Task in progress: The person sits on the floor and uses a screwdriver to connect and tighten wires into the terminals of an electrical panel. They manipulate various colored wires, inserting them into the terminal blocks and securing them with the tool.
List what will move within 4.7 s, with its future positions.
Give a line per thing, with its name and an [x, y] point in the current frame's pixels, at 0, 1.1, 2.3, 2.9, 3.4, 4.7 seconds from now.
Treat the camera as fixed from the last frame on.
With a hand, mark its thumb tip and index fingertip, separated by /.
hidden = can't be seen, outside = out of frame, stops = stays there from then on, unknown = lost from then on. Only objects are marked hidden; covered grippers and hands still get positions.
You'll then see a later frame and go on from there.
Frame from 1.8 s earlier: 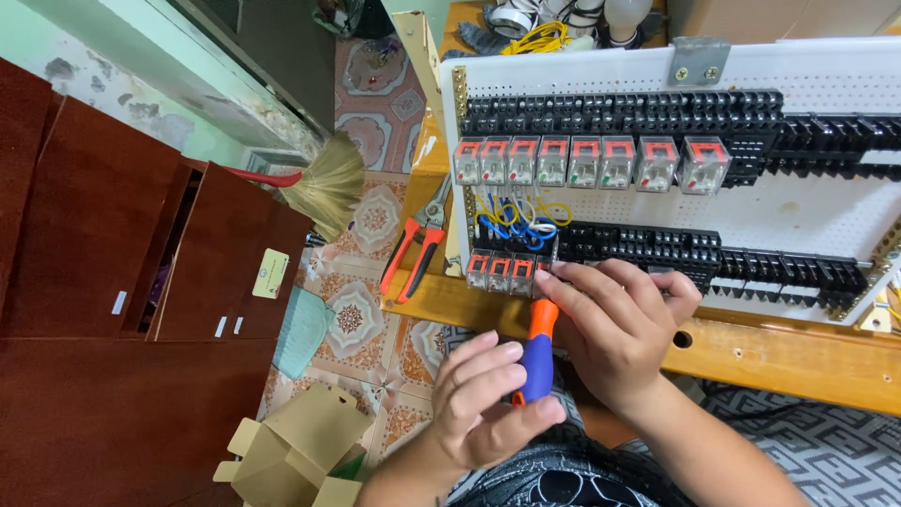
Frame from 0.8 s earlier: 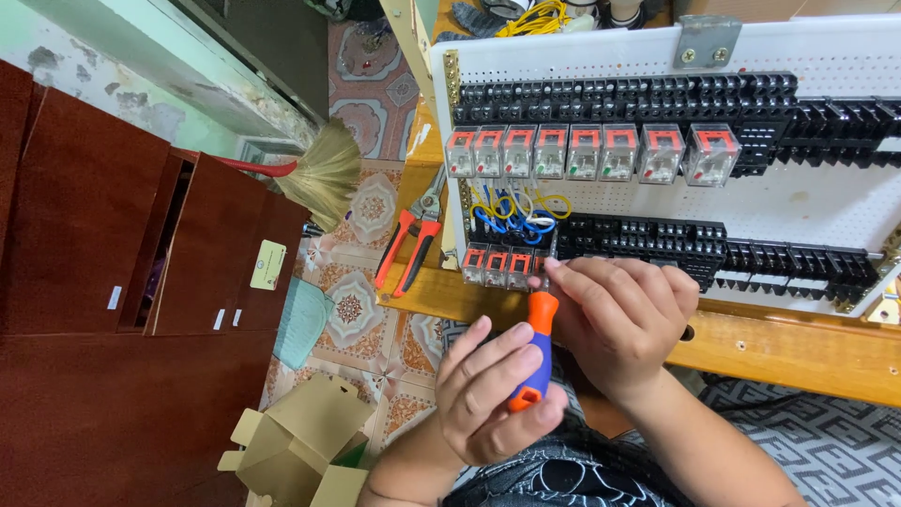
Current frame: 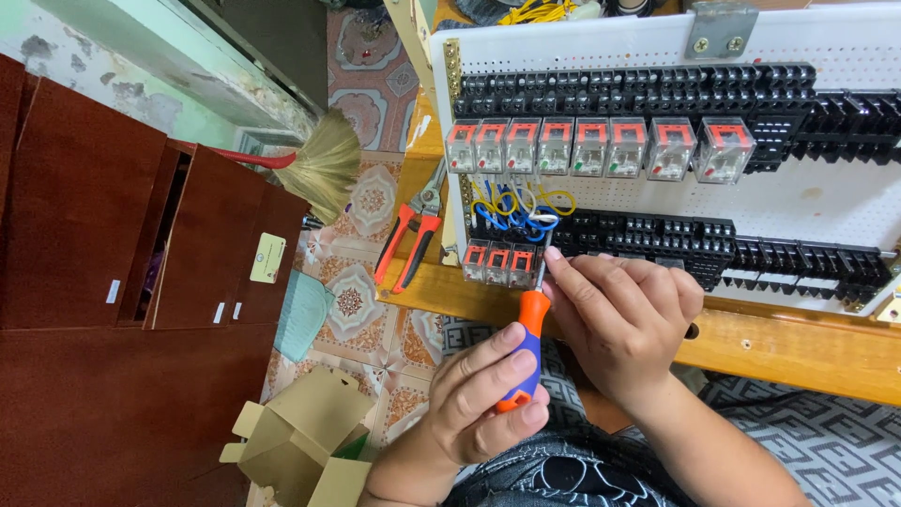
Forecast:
orange and blue screwdriver: [531, 324] [531, 332] [484, 375] outside [422, 372] [493, 318]
left hand: [548, 384]/[545, 405] [569, 381]/[554, 413] [453, 398]/[383, 422] [459, 488]/outside [409, 364]/[290, 361] [500, 309]/[489, 342]
right hand: [551, 269]/[551, 250] [542, 275]/[546, 270] [543, 295]/[569, 253] [570, 223]/[579, 231] outside [618, 387]/[633, 390]

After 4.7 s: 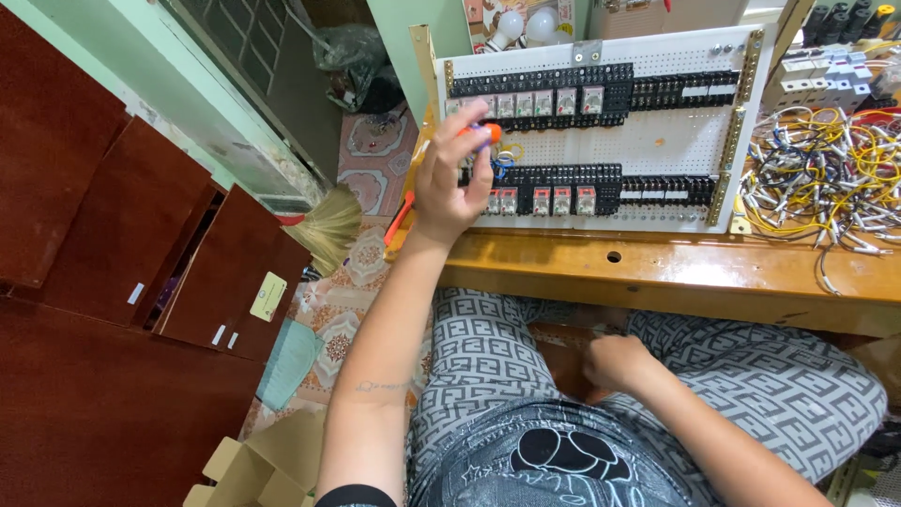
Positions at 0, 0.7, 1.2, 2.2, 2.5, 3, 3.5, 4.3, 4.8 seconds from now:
orange and blue screwdriver: [486, 135] [496, 133] [493, 124] [489, 127] [489, 125] [505, 124] [500, 126] [498, 126] [502, 134]
left hand: [489, 148]/[484, 132] [514, 131]/[488, 111] [497, 123]/[511, 73] [493, 135]/[490, 108] [491, 139]/[494, 102] [497, 138]/[519, 105] [517, 136]/[509, 75] [506, 141]/[508, 88] [521, 136]/[497, 117]
right hand: [593, 364]/[608, 370] [598, 396]/[602, 390] [525, 239]/[525, 224] [525, 154]/[515, 134] [525, 152]/[511, 146] [513, 136]/[513, 145] [520, 139]/[517, 138] [514, 145]/[515, 143] [522, 148]/[514, 145]

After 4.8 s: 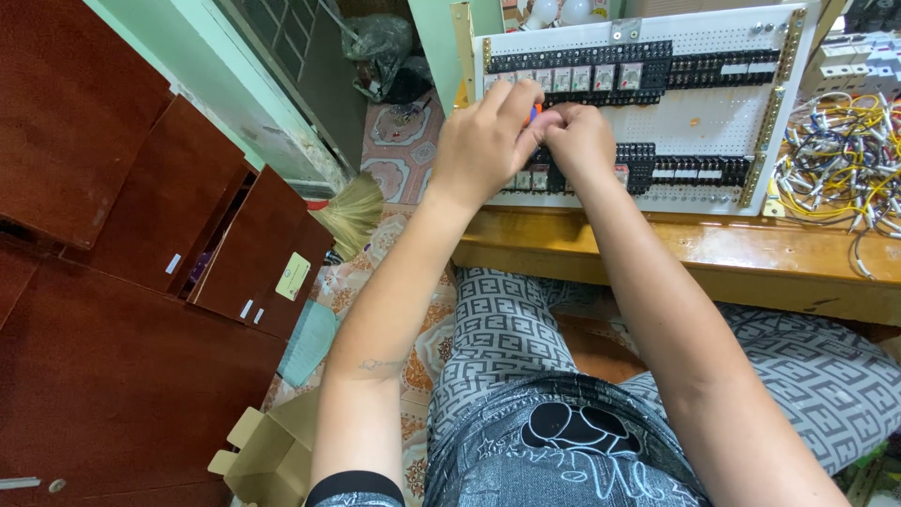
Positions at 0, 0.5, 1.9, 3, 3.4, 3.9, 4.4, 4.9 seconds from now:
orange and blue screwdriver: [535, 111] hidden [507, 119] hidden hidden [530, 98] hidden hidden
left hand: [554, 114]/[531, 94] [532, 122]/[545, 79] [526, 111]/[511, 96] [525, 78]/[503, 73] [531, 81]/[506, 87] [528, 107]/[523, 39] [532, 108]/[533, 40] [539, 83]/[513, 57]

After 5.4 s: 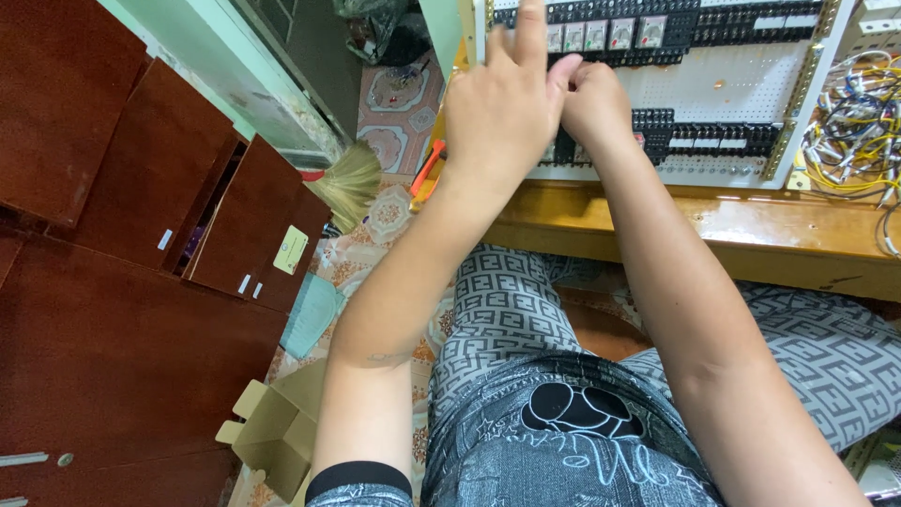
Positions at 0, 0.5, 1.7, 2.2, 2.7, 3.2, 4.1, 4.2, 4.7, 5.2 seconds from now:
orange and blue screwdriver: hidden [531, 61] hidden [531, 47] [528, 52] [482, 141] [486, 160] [492, 158] [530, 130] [520, 134]
left hand: [573, 54]/outside [554, 91]/[565, 5] [540, 35]/outside [531, 63]/outside [521, 63]/outside [486, 149]/[454, 129] [490, 171]/[469, 162] [498, 171]/[477, 158] [543, 158]/[547, 124] [511, 131]/[501, 130]
right hand: [557, 84]/[563, 107] [541, 71]/[556, 94] [553, 81]/[550, 76] [545, 78]/[550, 101] [557, 77]/[554, 83] [566, 64]/[568, 63] [583, 56]/[589, 55] [584, 57]/[589, 58] [559, 72]/[581, 55] [546, 86]/[557, 75]

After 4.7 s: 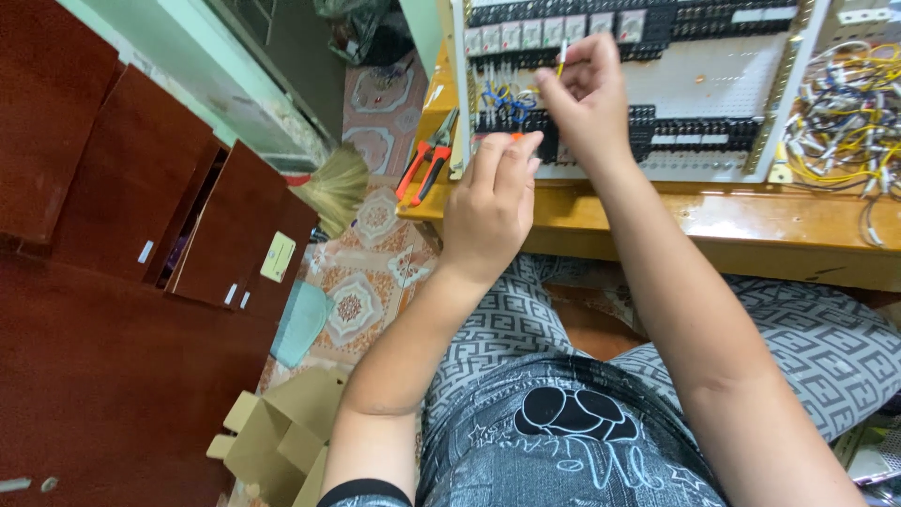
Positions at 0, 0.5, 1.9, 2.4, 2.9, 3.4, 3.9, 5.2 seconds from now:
orange and blue screwdriver: [517, 139] [507, 144] [494, 162] [497, 168] [466, 178] [453, 199] [445, 218] [485, 173]
yellow wire with white ferrules: [558, 73] [558, 84] [550, 98] [548, 98] [551, 93] [548, 90] [554, 90] [553, 76]
left hand: [531, 166]/[534, 134] [498, 141]/[487, 139] [506, 162]/[483, 137] [509, 173]/[485, 161] [457, 191]/[449, 181] [415, 207]/[433, 200] [406, 225]/[425, 219] [487, 195]/[466, 175]
right hand: [545, 78]/[567, 61] [532, 93]/[543, 82] [533, 113]/[540, 103] [535, 108]/[538, 104] [539, 114]/[541, 97] [532, 118]/[539, 112] [565, 157]/[577, 163] [555, 109]/[546, 101]

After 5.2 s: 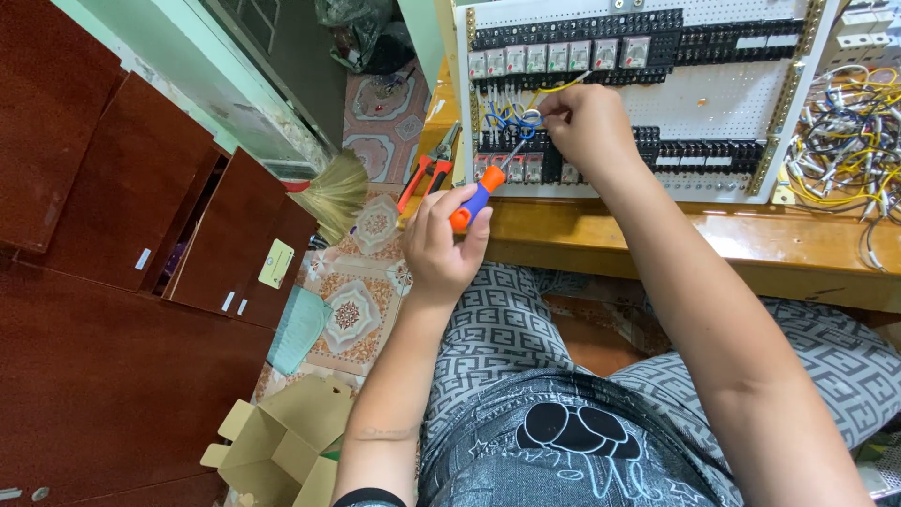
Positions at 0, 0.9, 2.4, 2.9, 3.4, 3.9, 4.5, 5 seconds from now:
orange and blue screwdriver: [486, 186] [515, 161] [524, 159] [515, 166] [528, 175] [506, 156] [513, 170] [457, 172]
yellow wire with white ferrules: [553, 89] [544, 79] [551, 91] [552, 97] [546, 113] [545, 107] [548, 100] [552, 102]
left hand: [488, 208]/[467, 187] [529, 187]/[531, 153] [533, 169]/[520, 137] [542, 173]/[512, 154] [553, 174]/[528, 159] [526, 156]/[491, 119] [533, 167]/[514, 137] [408, 169]/[429, 168]

